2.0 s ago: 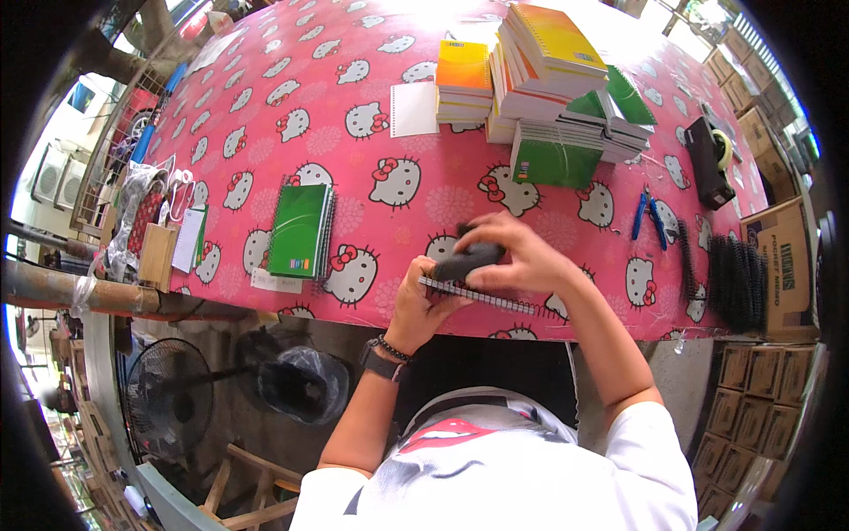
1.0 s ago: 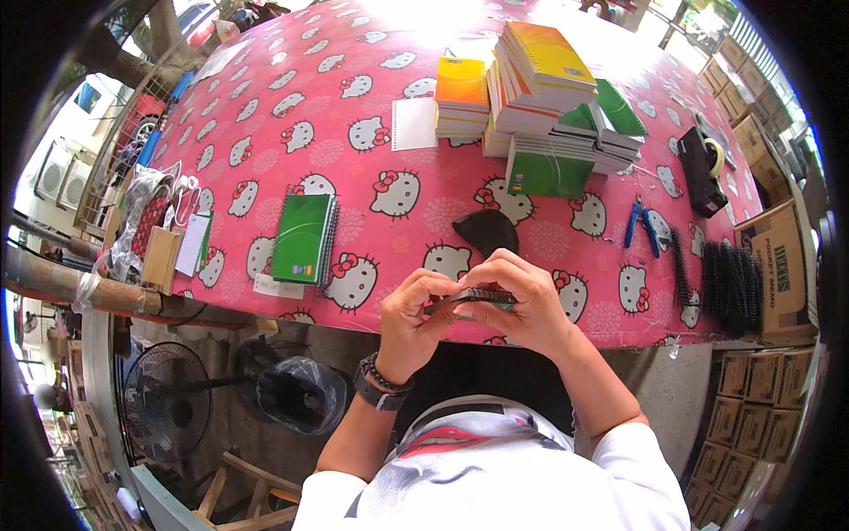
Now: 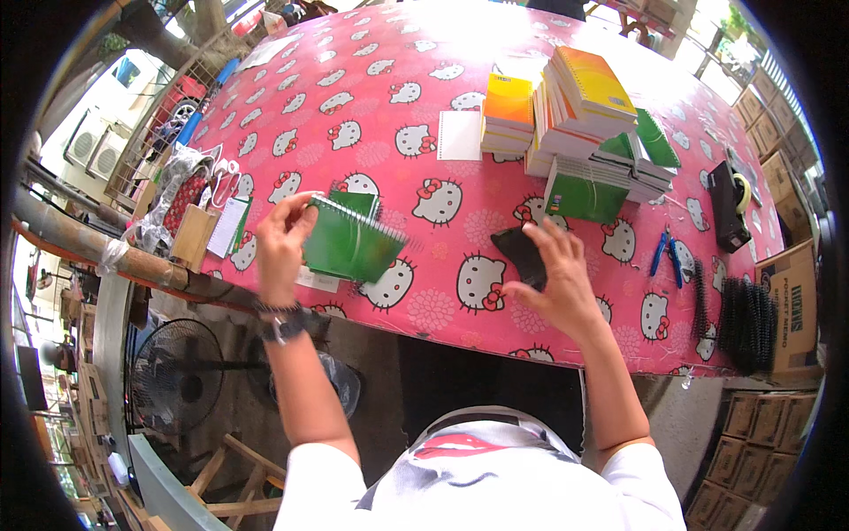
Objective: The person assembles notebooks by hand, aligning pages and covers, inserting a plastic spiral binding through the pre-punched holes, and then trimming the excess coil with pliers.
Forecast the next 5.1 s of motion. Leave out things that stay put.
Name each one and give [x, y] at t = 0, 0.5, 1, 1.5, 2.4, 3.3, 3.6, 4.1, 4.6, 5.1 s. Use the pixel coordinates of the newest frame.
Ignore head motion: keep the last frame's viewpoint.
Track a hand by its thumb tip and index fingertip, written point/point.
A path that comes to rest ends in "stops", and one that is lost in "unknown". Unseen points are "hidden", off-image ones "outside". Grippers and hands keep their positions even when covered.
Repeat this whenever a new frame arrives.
black rubber pad: [520, 252] [479, 244] [477, 226] [477, 226] [477, 226] [477, 226] [477, 226] [477, 226] [482, 243] [559, 319]
green pocket notebook: [350, 240] [351, 229] [349, 219] [345, 229] stops
green pocket notebook: hidden hidden [587, 169] [503, 289] [500, 299] [478, 298] [478, 298] [479, 301] [476, 295] [489, 307]
black spiral coil: hidden hidden hidden hidden [694, 280] [572, 296] [566, 307] [557, 312] [556, 326] [555, 339]
left hand: [322, 211]/[323, 200] [389, 245]/[344, 187] [380, 232]/[338, 183] [487, 295]/[488, 275] [507, 308]/[528, 297] [508, 308]/[513, 296] [513, 310]/[513, 297] [525, 325]/[528, 304] [522, 332]/[516, 310] [506, 320]/[499, 308]
right hand: [512, 288]/[530, 227] [481, 287]/[484, 230] [583, 185]/[589, 170] [530, 298]/[533, 287] [691, 274]/[698, 270] [553, 304]/[549, 287] [551, 319]/[537, 292] [505, 261]/[480, 221] [483, 270]/[471, 228] [557, 333]/[539, 300]

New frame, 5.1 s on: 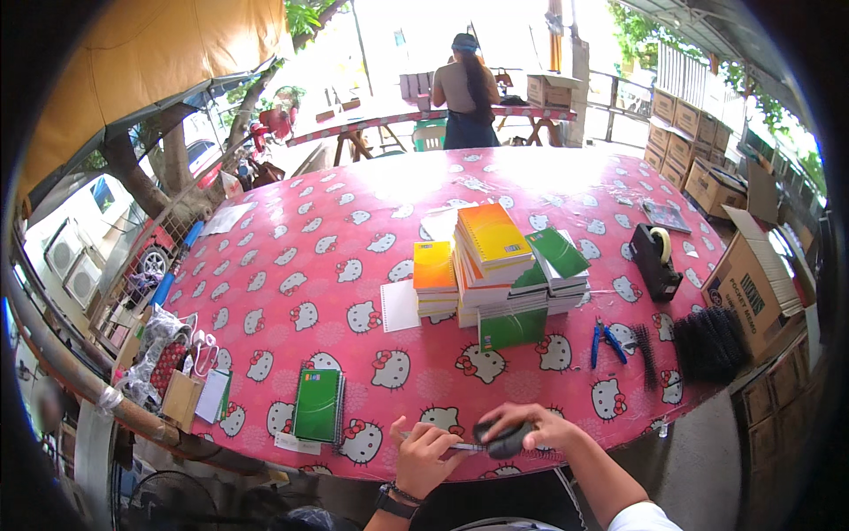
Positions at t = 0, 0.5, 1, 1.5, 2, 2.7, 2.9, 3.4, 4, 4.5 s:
black rubber pad: [505, 437] [478, 444] [464, 424] [449, 410] [460, 394] [447, 396] [447, 396] [447, 396] [461, 401] [441, 391]
green pocket notebook: [448, 443] [440, 447] [442, 441] [454, 440] [461, 438] [450, 440] [446, 441] [441, 449] [299, 396] [314, 400]
black spiral coil: [511, 451] [496, 459] [489, 445] [458, 439] [470, 436] [460, 428] [457, 430] [449, 431] [276, 397] [293, 396]
left hand: [467, 449]/[457, 442] [467, 451]/[439, 411] [443, 445]/[413, 426] [452, 446]/[421, 430] [454, 443]/[424, 427] [442, 438]/[430, 431] [441, 441]/[430, 435] [434, 438]/[423, 434] [294, 419]/[276, 412] [296, 425]/[278, 415]
right hand: [507, 448]/[487, 427] [481, 448]/[467, 428] [470, 444]/[456, 424] [456, 436]/[445, 417] [455, 421]/[451, 383] [437, 441]/[442, 421] [437, 443]/[443, 422] [434, 438]/[434, 426] [473, 437]/[456, 390] [514, 310]/[516, 300]

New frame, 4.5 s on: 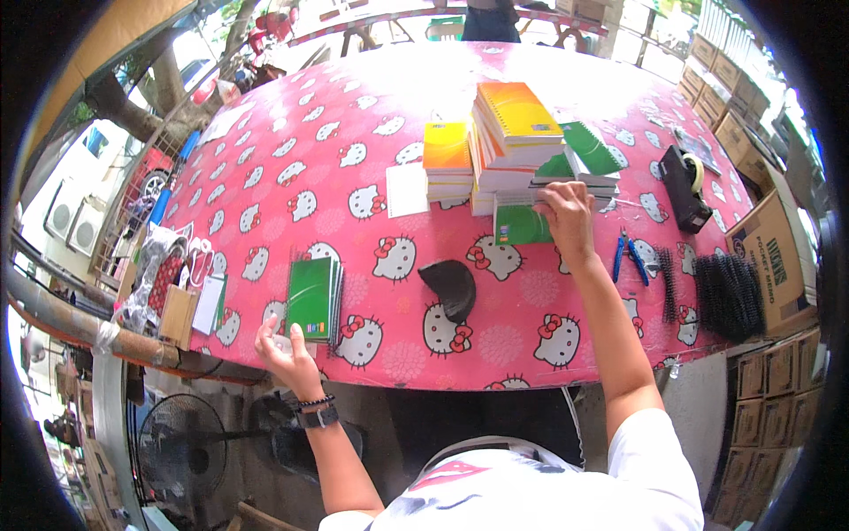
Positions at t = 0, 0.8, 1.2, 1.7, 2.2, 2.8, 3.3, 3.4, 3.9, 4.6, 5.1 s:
green pocket notebook: [533, 194] [460, 348] [468, 352] [457, 346] [462, 343] [456, 337] [439, 337] [436, 336] [437, 341] [441, 341] [496, 338]
loose green notebook cover: [529, 223] [529, 223] [511, 265] [505, 274] [508, 270] [502, 269] [498, 270] [498, 271] [538, 344] [522, 219] [526, 217]
left hand: [291, 327]/[272, 318] [453, 352]/[463, 334] [443, 358]/[451, 346] [436, 352]/[426, 333] [440, 354]/[434, 345] [434, 349]/[427, 339] [414, 348]/[407, 335] [412, 347]/[406, 336] [412, 348]/[403, 335] [416, 351]/[406, 338] [476, 339]/[462, 314]
right hand: [535, 207]/[538, 196] [482, 347]/[485, 331] [519, 291]/[523, 261] [523, 289]/[517, 268] [528, 285]/[514, 267] [510, 283]/[499, 259] [497, 289]/[485, 272] [501, 294]/[490, 274] [548, 384]/[543, 353] [546, 205]/[555, 196] [536, 327]/[531, 316]

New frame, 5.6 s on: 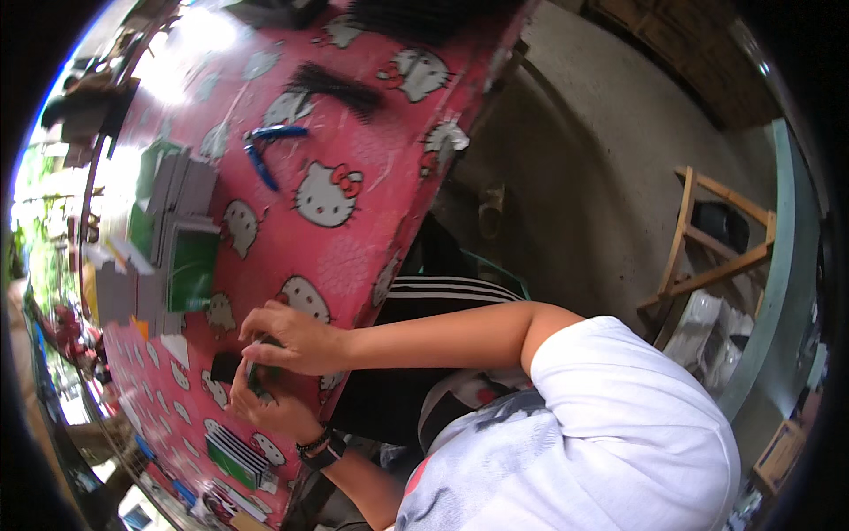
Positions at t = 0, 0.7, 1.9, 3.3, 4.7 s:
black spiral coil: hidden hidden hidden [316, 77] [277, 300]
left hand: [260, 370]/[242, 360] [244, 375]/[230, 364] [253, 372]/[233, 365] [274, 356]/[255, 349] [273, 355]/[260, 347]
right hand: [248, 355]/[247, 337] [238, 358]/[240, 346] [240, 359]/[239, 344] [309, 88]/[308, 78] [283, 316]/[258, 315]

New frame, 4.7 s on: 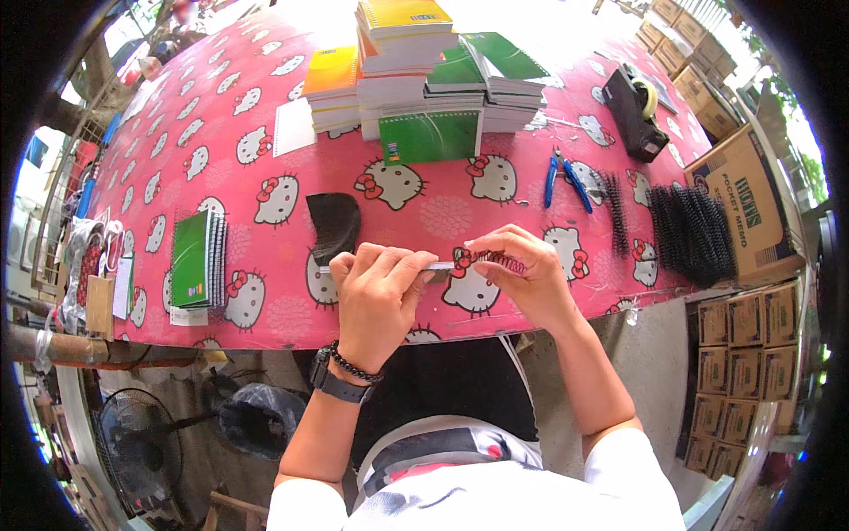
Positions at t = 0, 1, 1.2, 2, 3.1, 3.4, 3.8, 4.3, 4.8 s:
black rubber pad: [334, 223] [334, 223] [337, 222] [485, 273] [440, 236] [445, 235] [411, 234] [395, 224] [442, 205]
black spiral coil: [499, 260] [478, 283] [482, 290] [474, 292] [463, 288] [462, 285] [445, 281] [417, 276] [409, 253]
left hand: [428, 274]/[433, 258] [454, 288]/[449, 271] [453, 287]/[454, 271] [435, 288]/[415, 276] [405, 279]/[358, 251] [407, 277]/[360, 242] [406, 279]/[353, 224] [388, 272]/[347, 223] [371, 270]/[357, 250]
right hand: [478, 269]/[469, 245] [379, 250]/[341, 206] [363, 248]/[327, 210] [523, 279]/[464, 264] [448, 271]/[431, 236] [438, 261]/[421, 238] [419, 246]/[399, 234] [392, 250]/[399, 203] [400, 273]/[394, 247]

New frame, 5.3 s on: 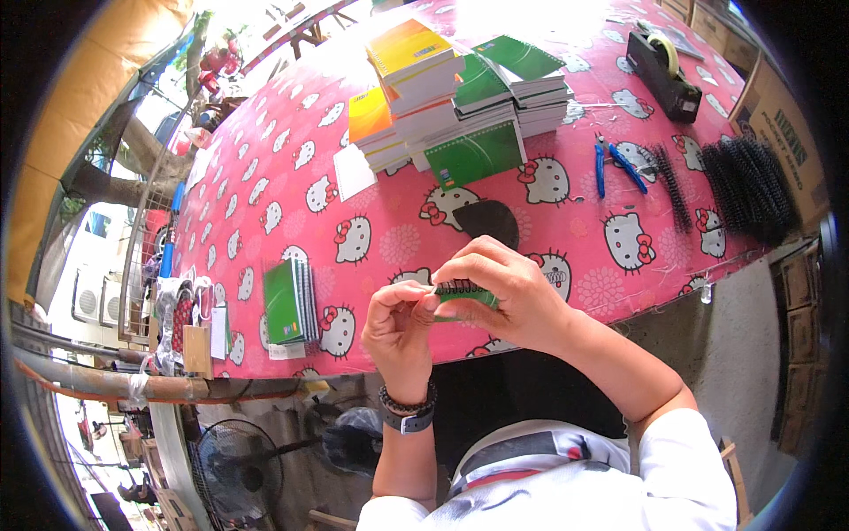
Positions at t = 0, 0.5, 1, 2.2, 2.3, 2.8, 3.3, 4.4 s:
green pocket notebook: [464, 300] [450, 308] [393, 321] [280, 293] stops
green pocket notebook: hidden hidden hidden [472, 123] [470, 118] [457, 292] [468, 284] [461, 278]
left hand: [435, 298]/[417, 293] [438, 308]/[420, 317] [378, 309]/[350, 297] [298, 269]/[241, 256] [309, 263]/[257, 244] [447, 304]/[414, 268] [468, 291]/[482, 270] [475, 279]/[478, 258]
right hand: [444, 302]/[441, 277] [432, 316]/[447, 284] [385, 294]/[385, 282] [497, 139]/[488, 122] [498, 130]/[490, 117] [485, 270]/[485, 258] [613, 160]/[611, 156] [510, 248]/[501, 234]

